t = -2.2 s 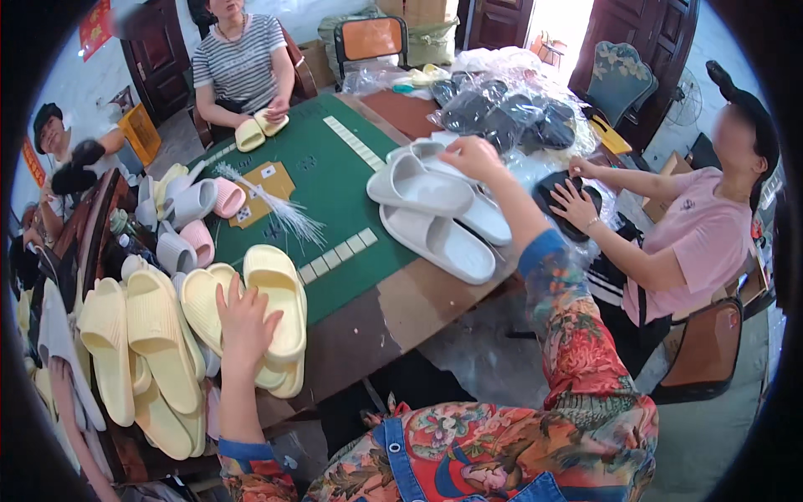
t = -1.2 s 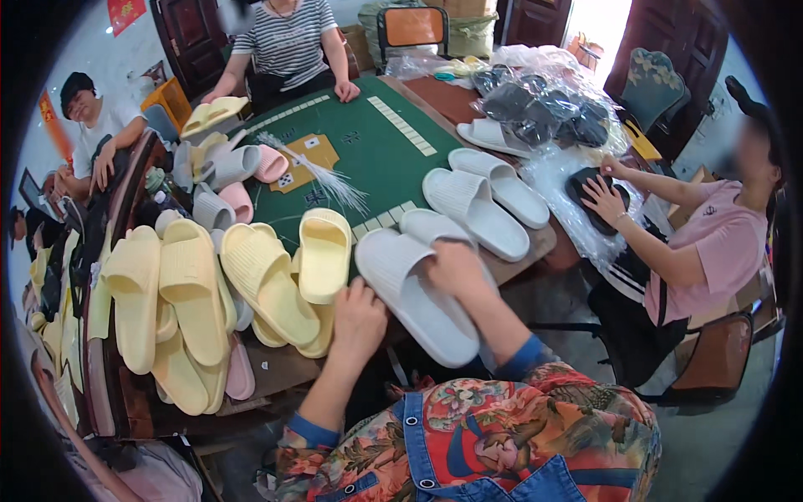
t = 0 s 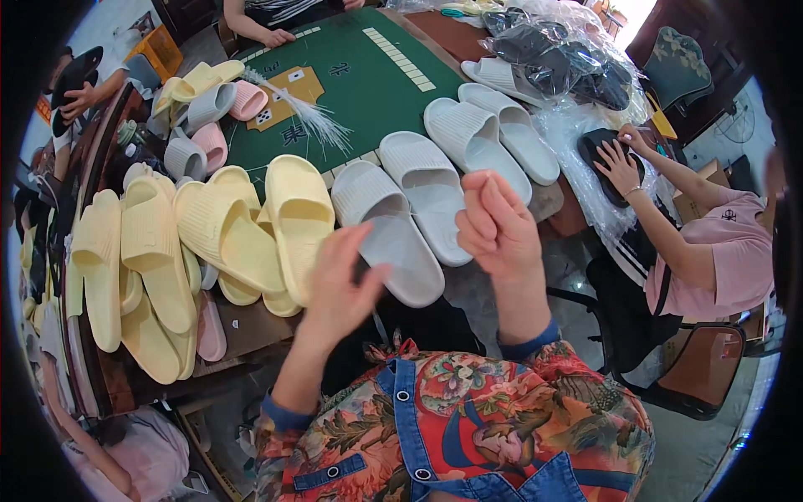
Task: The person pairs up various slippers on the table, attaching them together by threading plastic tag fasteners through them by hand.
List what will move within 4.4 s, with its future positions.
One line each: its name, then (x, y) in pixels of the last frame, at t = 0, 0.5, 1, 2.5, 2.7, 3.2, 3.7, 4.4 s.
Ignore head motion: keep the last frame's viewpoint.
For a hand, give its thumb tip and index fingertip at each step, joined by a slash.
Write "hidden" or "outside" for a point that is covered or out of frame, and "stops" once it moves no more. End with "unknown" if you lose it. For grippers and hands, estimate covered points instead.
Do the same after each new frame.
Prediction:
thin plastic tag fastener: hidden hidden hidden (453, 211) (402, 283) (388, 205) hidden hidden
left hand: (389, 265)/(377, 240) (445, 254)/(457, 239) (389, 336)/(394, 336) (379, 275)/(376, 273) (394, 275)/(384, 271) (366, 164)/(358, 167) (372, 167)/(363, 171) (362, 162)/(363, 162)
right hand: (481, 184)/(453, 180) (514, 163)/(501, 148) (590, 172)/(574, 161) (472, 214)/(462, 212) (413, 280)/(408, 286) (416, 253)/(425, 258) (373, 213)/(375, 212) (375, 220)/(376, 213)

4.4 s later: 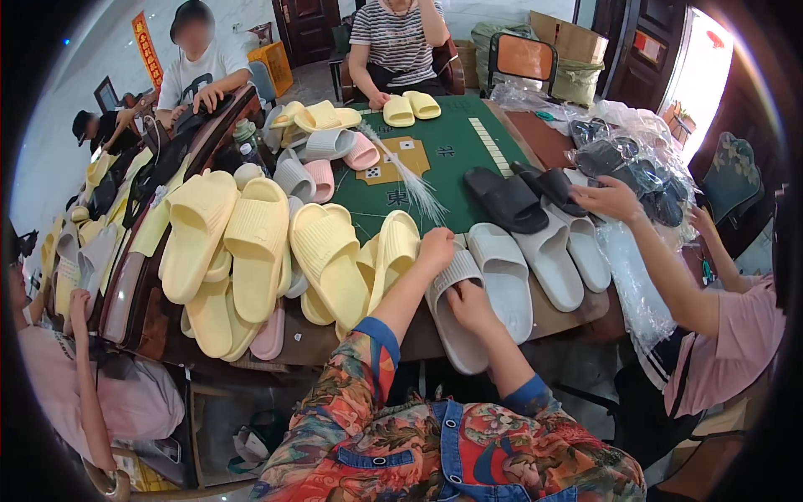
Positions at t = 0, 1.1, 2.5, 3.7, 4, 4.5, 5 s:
pair of light gray slippers: (479, 292) (483, 293) (488, 295) (489, 296) (489, 302) (480, 310) (480, 310)
thin plastic tag fastener: hidden (500, 276) hidden (464, 218) (461, 227) (455, 241) (456, 248)
left hand: (454, 239)/(454, 240) (497, 236)/(492, 235) (496, 245)/(491, 243) (467, 223)/(468, 224) (469, 217)/(470, 220) (450, 231)/(452, 232) (449, 235)/(451, 236)
right hand: (454, 290)/(455, 285) (511, 281)/(499, 283) (497, 271)/(497, 266) (501, 276)/(501, 270) (507, 293)/(503, 281) (460, 250)/(461, 241) (463, 250)/(463, 256)

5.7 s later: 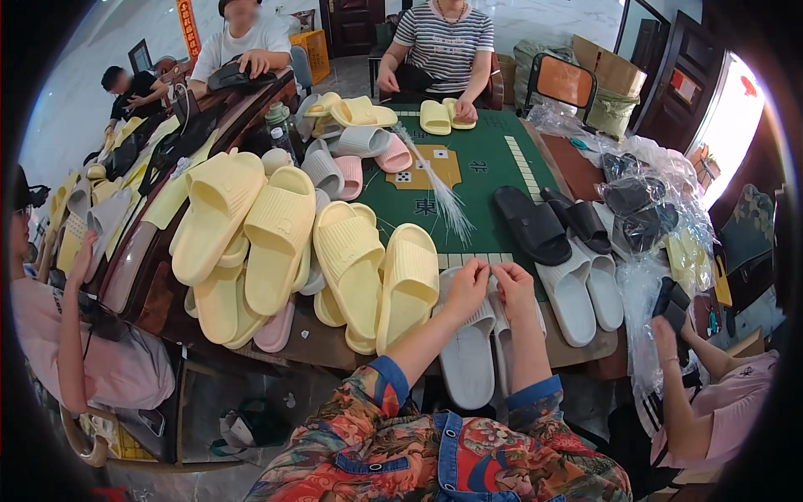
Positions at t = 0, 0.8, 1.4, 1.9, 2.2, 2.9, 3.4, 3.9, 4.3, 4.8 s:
pale yellow slipper: (408, 286) (408, 286) (408, 286) (408, 286) (408, 286) (408, 286) (408, 286) (408, 286) (409, 287) (426, 290)
pale yellow slipper: (349, 270) (349, 270) (349, 270) (349, 270) (349, 270) (349, 270) (349, 270) (349, 270) (351, 254) (355, 253)
left hand: (487, 267)/(485, 267) (491, 270)/(488, 272) (491, 271)/(488, 273) (491, 271)/(488, 272) (491, 271)/(488, 272) (525, 307)/(525, 274) (521, 311)/(516, 296) (459, 297)/(460, 273) (397, 269)/(365, 230) (391, 272)/(380, 243)
right hand: (497, 266)/(497, 269) (503, 265)/(503, 265) (500, 268)/(501, 260) (502, 266)/(501, 263) (499, 267)/(500, 262) (557, 258)/(556, 253) (705, 407)/(696, 408) (485, 339)/(506, 336) (482, 315)/(495, 316) (480, 313)/(495, 316)

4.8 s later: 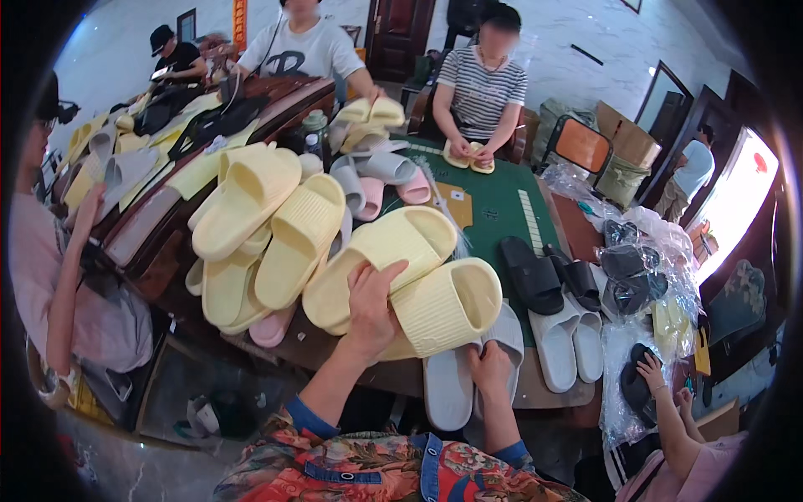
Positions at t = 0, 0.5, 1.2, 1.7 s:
pale yellow slipper: (435, 312) (212, 152) (249, 173) (249, 173)
pale yellow slipper: (376, 267) (161, 162) (177, 189) (177, 189)
left hand: (404, 292)/(402, 263) (173, 149)/(168, 123) (253, 220)/(248, 189) (476, 358)/(472, 338)

